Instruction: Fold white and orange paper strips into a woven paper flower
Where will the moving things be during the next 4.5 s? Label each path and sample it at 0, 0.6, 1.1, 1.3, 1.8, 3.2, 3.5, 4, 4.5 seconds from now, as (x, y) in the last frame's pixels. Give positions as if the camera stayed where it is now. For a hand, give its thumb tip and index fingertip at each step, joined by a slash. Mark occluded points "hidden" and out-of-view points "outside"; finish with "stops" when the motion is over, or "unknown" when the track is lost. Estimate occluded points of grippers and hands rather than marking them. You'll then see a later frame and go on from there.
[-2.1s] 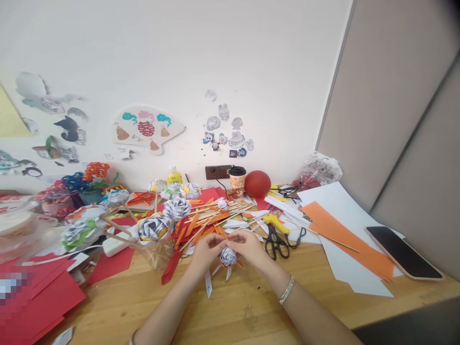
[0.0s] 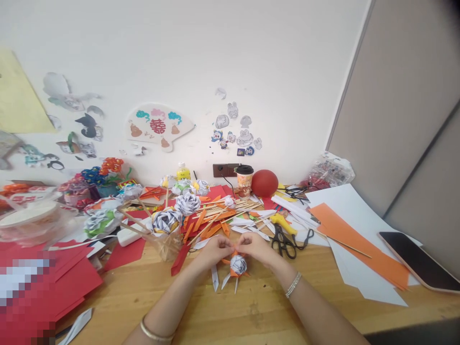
white and orange woven paper flower: (238, 265) (237, 264) (239, 264) (238, 265) (238, 262) (239, 258) (237, 256) (233, 251) (232, 251)
left hand: (237, 249)/(235, 250) (236, 253)/(234, 251) (234, 255)/(231, 254) (233, 254)/(231, 255) (234, 252)/(232, 253) (238, 241)/(233, 245) (234, 237)/(229, 242) (228, 236)/(226, 240) (226, 235)/(225, 238)
right hand: (236, 249)/(238, 249) (236, 249)/(239, 250) (237, 254)/(235, 250) (237, 253)/(236, 249) (238, 251)/(237, 249) (236, 247)/(230, 248) (235, 248)/(231, 249) (228, 263)/(226, 247) (229, 263)/(225, 242)

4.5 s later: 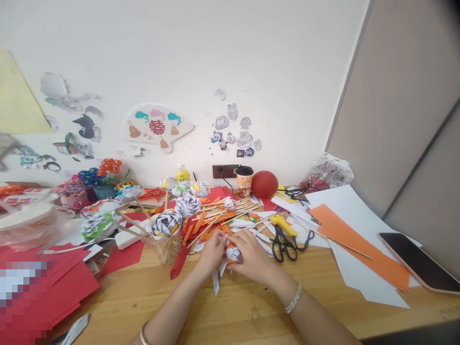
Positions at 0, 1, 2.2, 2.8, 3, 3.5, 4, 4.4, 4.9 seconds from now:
white and orange woven paper flower: (232, 253) (228, 239) (239, 248) (238, 250) (238, 254) (229, 252) (229, 253) (225, 243) (226, 245)
left hand: (227, 237)/(225, 240) (222, 226)/(220, 231) (236, 240)/(238, 238) (235, 239)/(234, 237) (236, 240)/(236, 239) (228, 232)/(226, 240) (225, 232)/(225, 238) (219, 226)/(219, 231) (222, 229)/(222, 233)
right hand: (229, 265)/(225, 244) (237, 246)/(235, 230) (239, 235)/(240, 237) (238, 237)/(239, 237) (236, 239)/(237, 239) (230, 251)/(225, 251) (226, 259)/(223, 251) (226, 256)/(226, 229) (227, 252)/(224, 232)

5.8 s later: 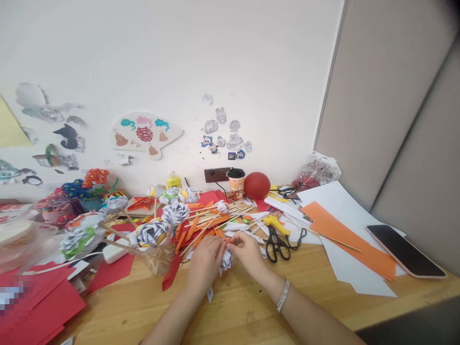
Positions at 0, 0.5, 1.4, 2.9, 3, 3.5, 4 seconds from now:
white and orange woven paper flower: (226, 257) (229, 255) (229, 273) (230, 270) (230, 269) (227, 262) (224, 260)
left hand: (225, 244)/(227, 244) (227, 244)/(229, 240) (230, 255)/(227, 257) (228, 253)/(227, 254) (229, 253)/(225, 255) (224, 244)/(223, 248) (221, 242)/(221, 246)
right hand: (228, 244)/(229, 245) (231, 244)/(231, 241) (227, 260)/(229, 256) (229, 259)/(228, 256) (229, 259)/(226, 256) (228, 255)/(221, 252) (223, 258)/(219, 255)

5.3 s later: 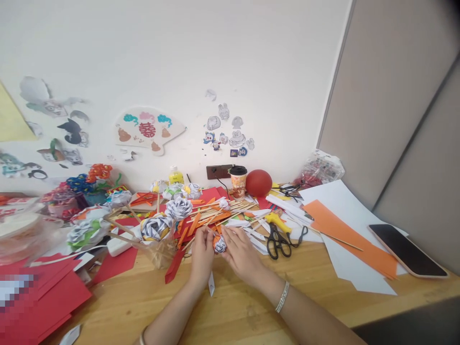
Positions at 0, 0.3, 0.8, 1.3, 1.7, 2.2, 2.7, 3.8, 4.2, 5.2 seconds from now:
white and orange woven paper flower: (219, 243) (227, 240) (232, 247) (229, 254) (230, 252) (228, 254) (226, 257) (230, 254) (233, 256) (232, 266)
left hand: (213, 230)/(212, 232) (218, 231)/(217, 232) (228, 237)/(225, 240) (229, 239)/(230, 236) (229, 238)/(225, 239) (228, 238)/(225, 240) (227, 239)/(223, 242) (228, 241)/(229, 239) (230, 241)/(225, 244) (231, 254)/(228, 250)
right hand: (223, 253)/(220, 228) (236, 230)/(232, 225) (233, 236)/(230, 229) (232, 240)/(229, 236) (230, 240)/(227, 241) (230, 242)/(224, 247) (230, 242)/(225, 249) (233, 240)/(232, 239) (232, 240)/(232, 239) (230, 255)/(231, 251)

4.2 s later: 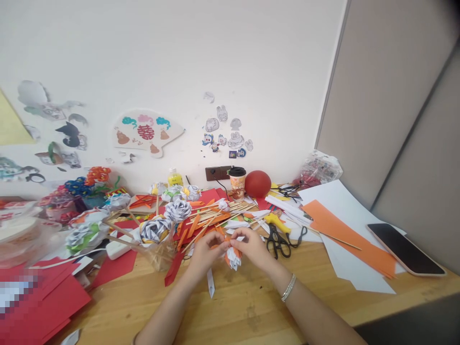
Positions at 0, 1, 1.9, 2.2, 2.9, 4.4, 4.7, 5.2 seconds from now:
white and orange woven paper flower: (233, 257) (232, 267) (230, 260) (228, 258) (223, 253) (222, 256) (220, 253) (219, 249)
left hand: (230, 243)/(225, 245) (231, 255)/(228, 251) (229, 240)/(224, 248) (226, 239)/(223, 246) (221, 235)/(218, 244) (222, 236)/(218, 245) (220, 234)/(217, 242) (216, 231)/(215, 238)
right hand: (231, 242)/(232, 241) (230, 256)/(231, 252) (230, 246)/(228, 247) (229, 246)/(223, 246) (231, 250)/(218, 243) (224, 254)/(219, 253) (225, 253)/(217, 244) (229, 248)/(221, 243)

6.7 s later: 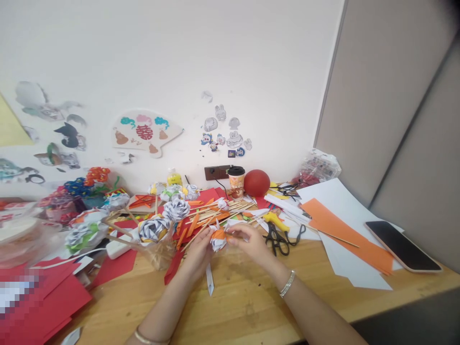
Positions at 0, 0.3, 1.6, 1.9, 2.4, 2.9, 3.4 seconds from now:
white and orange woven paper flower: (218, 240) (220, 240) (225, 253) (230, 255) (231, 248) (231, 254) (226, 245)
left hand: (217, 232)/(220, 229) (219, 239)/(222, 236) (225, 238)/(231, 238) (229, 245)/(230, 239) (230, 244)/(230, 237) (230, 245)/(228, 245) (229, 242)/(228, 239)
right hand: (229, 242)/(227, 233) (230, 239)/(228, 235) (231, 239)/(227, 237) (233, 234)/(229, 234) (230, 240)/(227, 236) (230, 241)/(231, 241) (231, 241)/(230, 242)

